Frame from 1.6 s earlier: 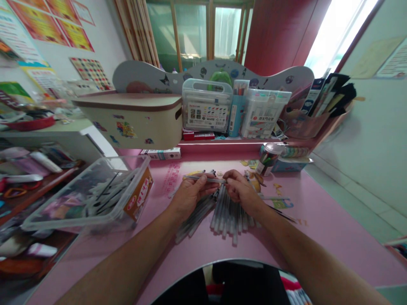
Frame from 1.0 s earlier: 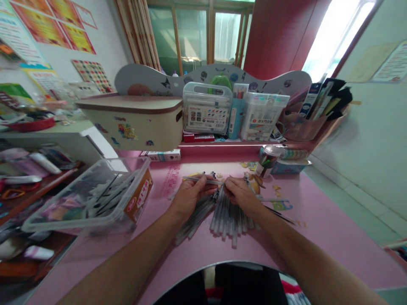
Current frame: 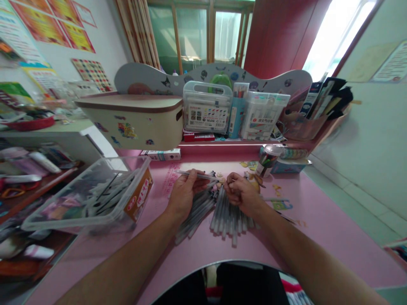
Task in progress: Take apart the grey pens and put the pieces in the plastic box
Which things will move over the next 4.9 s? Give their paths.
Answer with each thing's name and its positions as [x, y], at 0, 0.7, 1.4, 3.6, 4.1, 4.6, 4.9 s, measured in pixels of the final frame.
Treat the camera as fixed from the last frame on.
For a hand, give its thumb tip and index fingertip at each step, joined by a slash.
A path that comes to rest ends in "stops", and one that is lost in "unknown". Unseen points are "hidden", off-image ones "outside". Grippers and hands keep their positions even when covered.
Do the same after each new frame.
grey pen: [198, 176] [186, 173] [209, 196] hidden hidden hidden hidden
thin black pen refill: hidden [217, 169] [208, 207] hidden hidden hidden hidden
left hand: [197, 169]/[203, 174] [196, 169]/[195, 170] [213, 196]/[217, 185] [113, 195]/[115, 197] [176, 203]/[183, 199] [217, 194]/[223, 192] [203, 190]/[210, 189]
right hand: [228, 187]/[230, 184] [232, 175]/[234, 182] [224, 190]/[217, 183] [230, 183]/[225, 171] [247, 166]/[242, 161] [269, 192]/[263, 193] [264, 193]/[261, 195]

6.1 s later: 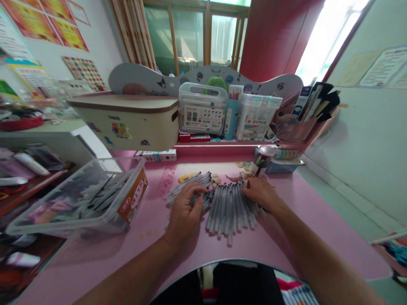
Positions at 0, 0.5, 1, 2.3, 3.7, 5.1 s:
grey pen: [256, 202] [251, 198] [213, 195] [201, 192] [201, 193] [199, 208]
right hand: [246, 188]/[247, 190] [246, 184]/[249, 188] [213, 187]/[214, 187] [207, 198]/[205, 207] [206, 198]/[202, 207] unknown

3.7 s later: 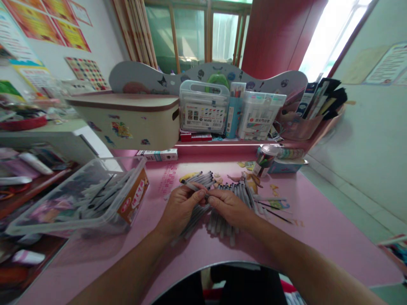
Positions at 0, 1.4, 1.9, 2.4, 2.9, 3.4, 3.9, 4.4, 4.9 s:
grey pen: [203, 193] [200, 208] [196, 185] [196, 186] [195, 187] [194, 186] [193, 185] [191, 186] [164, 178]
left hand: [206, 190]/[206, 192] [210, 194]/[208, 185] [206, 190]/[208, 182] [201, 182]/[205, 185] [201, 183]/[204, 185] [200, 182]/[203, 184] [197, 179]/[200, 183] [193, 179]/[199, 184] [168, 170]/[172, 169]

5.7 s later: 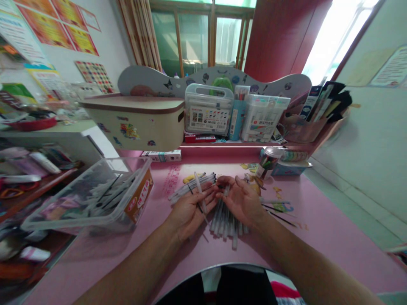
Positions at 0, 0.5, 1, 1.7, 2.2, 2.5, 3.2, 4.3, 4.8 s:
grey pen: [201, 195] [209, 208] [203, 195] [77, 171] hidden hidden hidden hidden hidden
thin black pen refill: [199, 206] [207, 219] [200, 214] [64, 179] hidden hidden hidden hidden hidden
grey pen: hidden hidden hidden hidden hidden hidden [259, 203] [208, 181] [209, 185]
left hand: [209, 194]/[211, 185] [215, 206]/[215, 191] [211, 196]/[212, 190] [106, 170]/[105, 175] [116, 187]/[117, 186] unknown
right hand: [235, 177]/[225, 180] [230, 191]/[209, 191] [237, 178]/[227, 175] [224, 187]/[222, 180] [241, 172]/[240, 164] [249, 168]/[247, 164] [252, 183]/[250, 181] [220, 188]/[213, 191] [216, 195]/[207, 193]

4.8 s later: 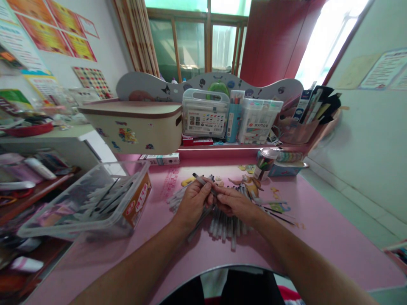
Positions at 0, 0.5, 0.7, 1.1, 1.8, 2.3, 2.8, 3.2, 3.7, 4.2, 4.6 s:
left hand: [213, 183]/[214, 188] [213, 184]/[213, 188] [214, 183]/[213, 187] [215, 184]/[215, 188] [214, 184]/[214, 187] [207, 178]/[205, 174] [212, 190]/[215, 181] stops
right hand: [214, 196]/[205, 195] [215, 196]/[212, 198] [213, 194]/[210, 199] [214, 195]/[214, 203] [212, 197]/[206, 201] [221, 184]/[219, 190] [226, 179]/[231, 194] [223, 183]/[226, 185] [225, 182]/[226, 188] [225, 181]/[225, 194] [226, 181]/[226, 195]

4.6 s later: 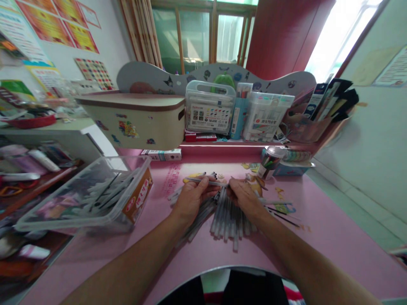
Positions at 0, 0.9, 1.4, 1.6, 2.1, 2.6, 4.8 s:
grey pen: [207, 182] [203, 180] [173, 173] [192, 179] [211, 198] [215, 203] hidden
thin black pen refill: hidden hidden [216, 177] [214, 177] [217, 209] [221, 213] hidden
left hand: [210, 177]/[215, 180] [205, 174]/[210, 180] [176, 165]/[179, 164] [203, 175]/[200, 171] [216, 188]/[220, 188] [218, 192]/[222, 189] [176, 203]/[180, 194]
right hand: [229, 180]/[229, 194] [231, 190]/[228, 184] [231, 179]/[232, 180] [229, 180]/[229, 181] [231, 181]/[226, 180] [225, 189]/[217, 191] [251, 175]/[249, 177]

